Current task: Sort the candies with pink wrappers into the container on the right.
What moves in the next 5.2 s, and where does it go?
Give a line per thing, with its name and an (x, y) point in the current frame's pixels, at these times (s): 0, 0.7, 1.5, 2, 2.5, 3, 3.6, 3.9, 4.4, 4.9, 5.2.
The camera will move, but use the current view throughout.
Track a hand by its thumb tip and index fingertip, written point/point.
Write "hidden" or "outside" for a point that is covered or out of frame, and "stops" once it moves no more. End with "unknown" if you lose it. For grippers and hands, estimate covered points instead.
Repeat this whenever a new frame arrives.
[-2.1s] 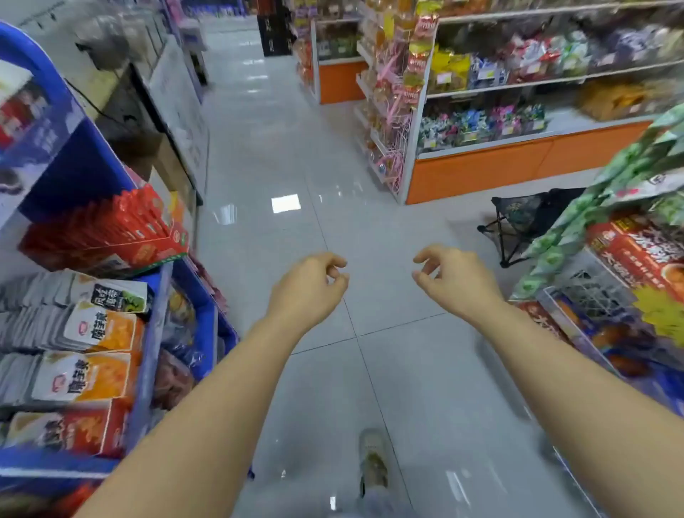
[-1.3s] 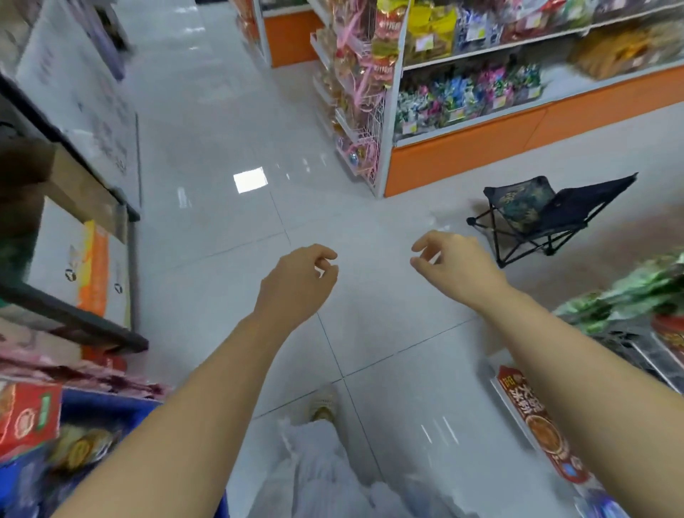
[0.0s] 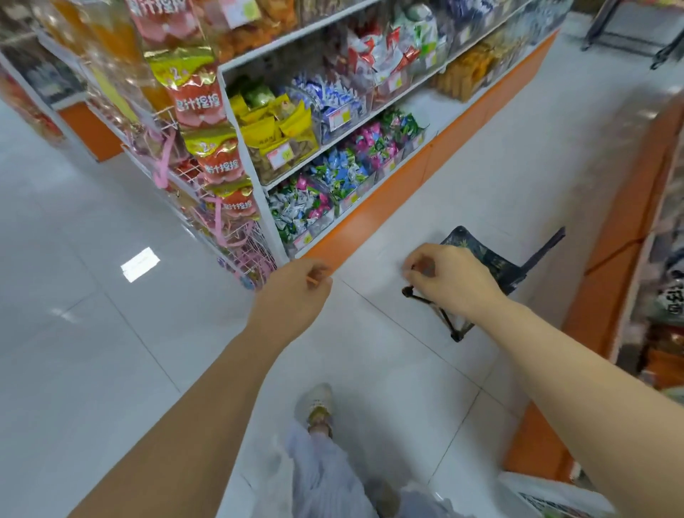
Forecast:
left hand: (328, 275)/(330, 264) (391, 138)/(396, 136) (391, 74)/(391, 75) (385, 81)/(380, 85) (364, 146)/(358, 147) (353, 172)/(348, 171) (354, 175)/(350, 176) (341, 186)/(336, 186) (314, 195)/(306, 195) (322, 197)/(309, 191) (326, 186)/(318, 177)
right hand: (407, 269)/(405, 264) (438, 142)/(438, 143) (419, 61)/(416, 65) (399, 67)/(398, 73) (385, 124)/(373, 126) (365, 167)/(354, 158) (363, 166)/(357, 162) (354, 176)/(345, 174) (322, 191)/(312, 188) (322, 197)/(324, 197) (322, 183)/(324, 185)

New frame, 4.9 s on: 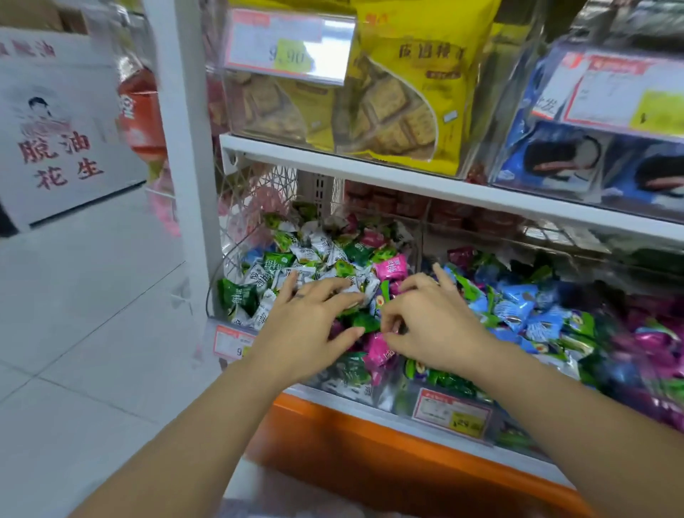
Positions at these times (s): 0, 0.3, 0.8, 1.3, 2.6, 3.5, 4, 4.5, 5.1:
pink wrapped candy: (378, 350) (390, 311) (329, 260) (338, 261) hidden hidden hidden hidden hidden
small bunch of pink wrapped candies: hidden hidden hidden hidden hidden (390, 301) (369, 265) (306, 249) (300, 238)
left hand: (369, 322)/(367, 288) (384, 301)/(395, 267) (343, 260)/(334, 224) (352, 264)/(347, 244) (457, 304)/(468, 289) (379, 327)/(379, 300) (378, 267)/(380, 235) (320, 243)/(323, 226) (319, 231)/(322, 237)
right hand: (375, 325)/(378, 332) (393, 290)/(390, 296) (388, 276)/(379, 245) (381, 273)/(384, 250) (590, 327)/(577, 300) (386, 301)/(390, 283) (369, 274)/(369, 245) (362, 240)/(369, 220) (309, 258)/(305, 220)

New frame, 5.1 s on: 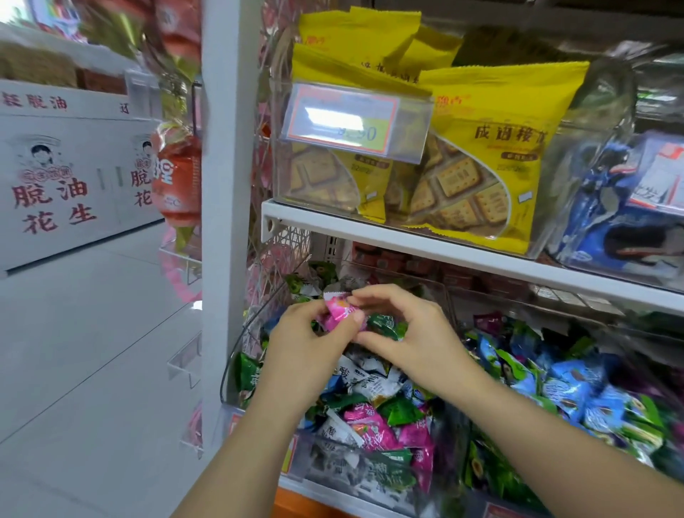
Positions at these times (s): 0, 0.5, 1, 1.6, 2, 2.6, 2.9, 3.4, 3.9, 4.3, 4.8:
small bunch of pink wrapped candies: (340, 312) (329, 306) (345, 313) outside outside hidden hidden hidden hidden hidden hidden
pink wrapped candy: hidden (370, 283) (396, 279) outside outside hidden hidden hidden hidden hidden hidden
small bunch of pink wrapped candies: (371, 427) (371, 427) (371, 427) (371, 427) (371, 427) (371, 427) (371, 427) (371, 427) (371, 427) (371, 427) (400, 423)
left hand: (362, 305)/(363, 311) (340, 309)/(336, 302) (356, 316)/(346, 298) outside outside outside (538, 388)/(533, 365) (420, 431)/(417, 407) (388, 373)/(395, 358) (383, 396)/(396, 377) (414, 449)/(401, 412)
right hand: (349, 335)/(349, 293) (371, 290)/(366, 266) (394, 281)/(404, 270) outside outside outside (622, 420)/(597, 384) (457, 421)/(431, 395) (412, 420)/(389, 385) (406, 415)/(407, 401) (418, 415)/(409, 382)

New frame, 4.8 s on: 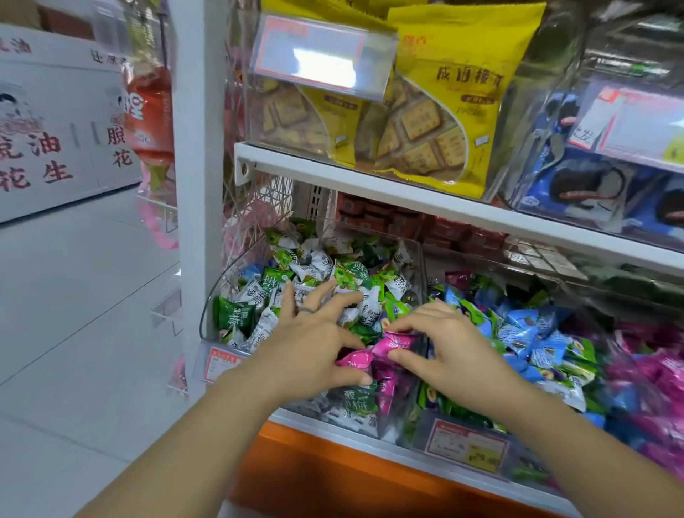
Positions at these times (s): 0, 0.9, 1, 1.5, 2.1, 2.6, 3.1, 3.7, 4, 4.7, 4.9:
small bunch of pink wrapped candies: (366, 357) (360, 317) (348, 313) (323, 304) (308, 298) (317, 303) (296, 286) (295, 288) (295, 287) (484, 328) (623, 350)
pink wrapped candy: (386, 392) (386, 392) (386, 392) (386, 392) (381, 404) (380, 404) (359, 346) (326, 329) (325, 324) (531, 320) (677, 350)
pink wrapped candy: hidden hidden hidden (335, 355) (335, 355) (335, 355) (335, 355) (336, 353) (337, 349) (540, 360) outside
left hand: (376, 377)/(369, 349) (386, 325)/(386, 297) (371, 317)/(373, 290) (340, 304)/(344, 274) (327, 294)/(328, 266) (337, 300)/(338, 270) (314, 282)/(313, 252) (310, 283)/(309, 253) (310, 283)/(307, 254) (517, 336)/(504, 292) (648, 360)/(643, 315)
right hand: (381, 348)/(375, 321) (370, 337)/(366, 309) (375, 363)/(369, 314) (394, 431)/(367, 370) (387, 406)/(406, 397) (397, 438)/(378, 401) (346, 365)/(356, 355) (338, 363)/(308, 315) (337, 355)/(311, 308) (524, 373)/(536, 344) (655, 404)/(680, 375)

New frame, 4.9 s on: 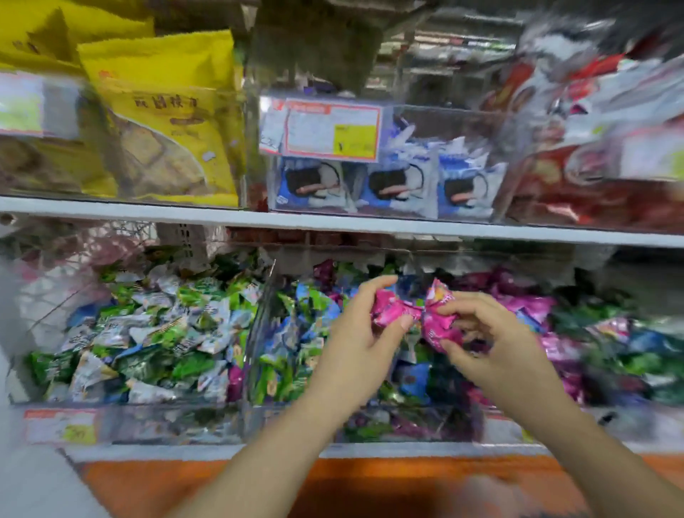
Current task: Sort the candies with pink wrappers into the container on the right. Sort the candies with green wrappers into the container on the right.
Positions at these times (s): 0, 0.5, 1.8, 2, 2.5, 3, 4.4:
small bunch of pink wrapped candies: (393, 309) (498, 288) hidden hidden hidden hidden hidden
pink wrapped candy: (439, 297) (551, 300) hidden hidden hidden hidden hidden
blue and green wrapped candy: hidden hidden hidden (249, 347) (219, 303) (118, 295) (131, 298)
left hand: (413, 312)/(404, 276) (492, 278)/(480, 236) (239, 357)/(254, 339) (253, 363)/(250, 330) (221, 310)/(208, 283) (128, 276)/(114, 249) (142, 281)/(140, 257)
right hand: (437, 345)/(429, 319) (533, 313)/(528, 279) (253, 343)/(235, 325) (250, 344)/(232, 334) (251, 353)/(229, 334) (230, 310)/(224, 289) (228, 319)/(217, 294)

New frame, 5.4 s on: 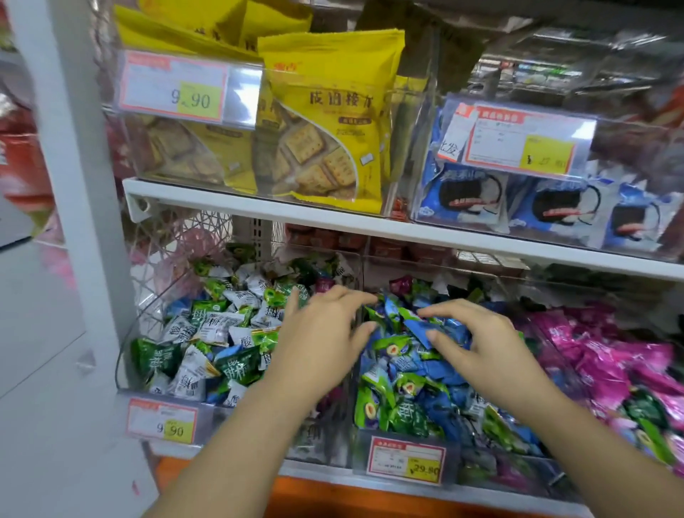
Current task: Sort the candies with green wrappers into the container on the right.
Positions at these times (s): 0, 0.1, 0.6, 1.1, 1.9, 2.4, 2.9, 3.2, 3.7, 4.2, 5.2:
pink wrapped candy: (328, 393) (328, 393) (326, 393) (337, 388) (299, 331) (279, 311) (264, 308) (326, 326) (473, 339) hidden hidden
pink wrapped candy: (323, 285) (323, 285) (323, 285) (323, 285) (323, 285) (323, 293) (317, 297) (360, 330) (509, 361) hidden hidden
left hand: (376, 312)/(380, 283) (340, 311)/(348, 291) (272, 376)/(290, 353) (270, 380)/(284, 360) (310, 335)/(314, 317) (282, 310)/(283, 293) (272, 305)/(258, 294) (329, 320)/(331, 312) (463, 343)/(461, 298) (437, 339)/(444, 327) (209, 340)/(217, 327)
right hand: (422, 329)/(409, 311) (394, 339)/(379, 324) (319, 393)/(310, 383) (329, 394)/(314, 406) (298, 326)/(306, 316) (316, 307)/(310, 272) (308, 311)/(304, 271) (347, 352)/(339, 302) (464, 359)/(457, 319) (563, 349)/(572, 318) (266, 354)/(244, 316)

